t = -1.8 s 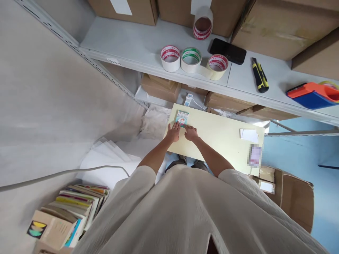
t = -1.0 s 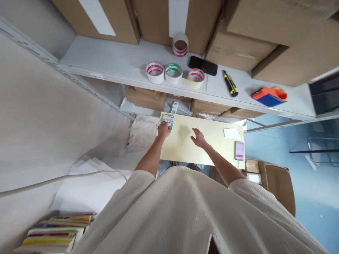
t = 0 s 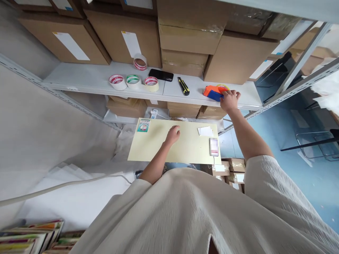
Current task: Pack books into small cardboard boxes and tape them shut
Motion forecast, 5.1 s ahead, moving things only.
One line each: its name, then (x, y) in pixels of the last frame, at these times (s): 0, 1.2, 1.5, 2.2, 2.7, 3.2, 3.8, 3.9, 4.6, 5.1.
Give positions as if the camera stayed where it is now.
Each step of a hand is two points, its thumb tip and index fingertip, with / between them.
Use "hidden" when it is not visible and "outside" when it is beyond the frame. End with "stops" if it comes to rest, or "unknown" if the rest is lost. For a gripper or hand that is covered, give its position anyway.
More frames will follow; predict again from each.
orange and blue tape dispenser: (216, 93) (200, 145) (199, 144) (203, 145) stops
left hand: (178, 131)/(181, 127) (176, 142)/(179, 139) (173, 142)/(176, 139) (156, 170)/(156, 164) (135, 204)/(134, 196) (111, 228)/(111, 218) (109, 215)/(108, 207) (108, 213)/(107, 206) (96, 213)/(95, 205) (103, 218)/(102, 210)
right hand: (219, 97)/(219, 91) (198, 151)/(199, 150) (199, 147)/(199, 145) (178, 152)/(175, 151) (154, 177)/(152, 177) (131, 199)/(131, 198) (118, 186)/(117, 182) (115, 184)/(114, 180) (107, 180)/(104, 177) (112, 186)/(110, 184)

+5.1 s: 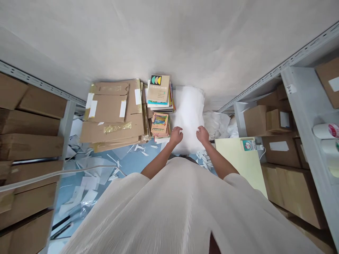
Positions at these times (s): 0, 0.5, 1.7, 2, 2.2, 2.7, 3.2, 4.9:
small teal and white book: (249, 145) (249, 145) (249, 145) (249, 145) (249, 145) (249, 145) (249, 145) (247, 168)
white foam wrapping sheet: (189, 128) (190, 132) (209, 143) (221, 156) (229, 163) (232, 174) (234, 175) (235, 176)
left hand: (180, 133)/(183, 130) (181, 136)/(184, 130) (191, 138)/(195, 132) (208, 152)/(214, 147) (218, 161)/(225, 158) (219, 170)/(225, 166) (223, 166)/(227, 162) (241, 165)/(241, 163)
right hand: (198, 131)/(197, 128) (196, 126)/(197, 128) (221, 151)/(220, 151) (232, 167)/(231, 164) (237, 175)/(236, 171) (241, 182)/(239, 176) (233, 183)/(233, 177) (225, 179)/(226, 176)

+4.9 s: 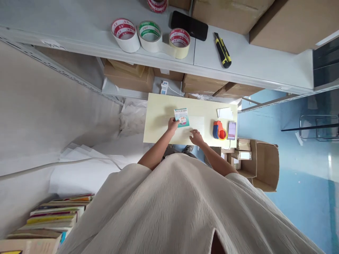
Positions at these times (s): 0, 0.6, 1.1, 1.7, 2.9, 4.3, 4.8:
small teal and white book: (182, 118) (187, 127) (187, 127) (188, 125) (176, 124) (171, 125) (166, 118)
white foam wrapping sheet: (190, 126) (193, 127) (193, 126) (188, 124) (176, 123) (169, 123) (166, 117)
left hand: (180, 120)/(178, 118) (184, 130)/(183, 128) (182, 133)/(181, 127) (183, 133)/(188, 127) (174, 126)/(175, 124) (165, 130)/(163, 126) (166, 127)/(163, 120)
right hand: (190, 137)/(189, 132) (200, 134)/(201, 131) (193, 131)/(193, 131) (188, 136)/(185, 135) (180, 123)/(179, 128) (175, 132)/(178, 130) (169, 126)/(171, 124)

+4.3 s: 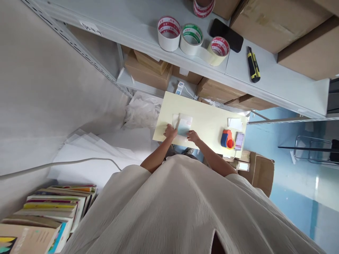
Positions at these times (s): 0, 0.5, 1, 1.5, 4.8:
small teal and white book: (184, 126) (180, 119) (172, 108) stops
white foam wrapping sheet: (182, 124) (180, 118) (172, 107) stops
left hand: (175, 130)/(173, 126) (176, 127)/(174, 120) (168, 118)/(164, 110) (172, 132)/(168, 125) outside
right hand: (185, 134)/(187, 132) (180, 127)/(182, 125) (173, 120)/(175, 115) (186, 132)/(184, 129) (97, 228)/(93, 212)

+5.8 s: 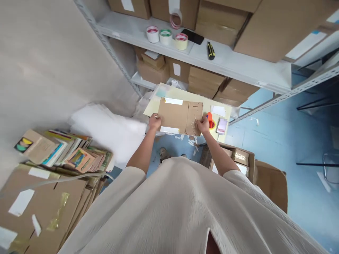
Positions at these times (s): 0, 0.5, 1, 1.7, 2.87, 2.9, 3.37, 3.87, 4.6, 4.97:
orange and blue tape dispenser: (210, 121) (210, 121) (210, 121) (210, 121) (210, 121) (210, 121) (210, 121) (207, 117) (207, 118) (205, 109)
small cardboard box with white labels: (180, 116) (185, 110) (188, 99) (189, 101) (189, 104) stops
left hand: (163, 118)/(160, 116) (168, 103)/(166, 101) (172, 88)/(170, 89) (175, 96)/(176, 89) (177, 97)/(177, 91) (177, 97)/(177, 91) (179, 97)/(181, 89) (186, 103)/(189, 95) stops
right hand: (196, 119)/(199, 118) (200, 110)/(204, 112) (202, 98)/(201, 100) (200, 95)/(202, 97) (194, 100)/(203, 93) (193, 101)/(204, 93) (195, 101)/(198, 99) (203, 117)/(206, 117) (208, 119)/(209, 121) unknown

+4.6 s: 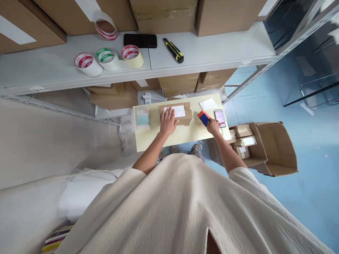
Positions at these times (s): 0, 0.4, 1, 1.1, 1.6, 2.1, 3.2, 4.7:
orange and blue tape dispenser: (204, 119) (199, 115) (185, 104) (185, 105) (180, 106) (169, 109) (180, 107) (209, 107)
left hand: (179, 120)/(175, 108) (179, 120)/(177, 109) (169, 110)/(170, 104) (168, 104)/(170, 102) (169, 107)/(163, 102) (157, 114)/(148, 111) (158, 111)/(152, 111) (173, 118)/(169, 100)

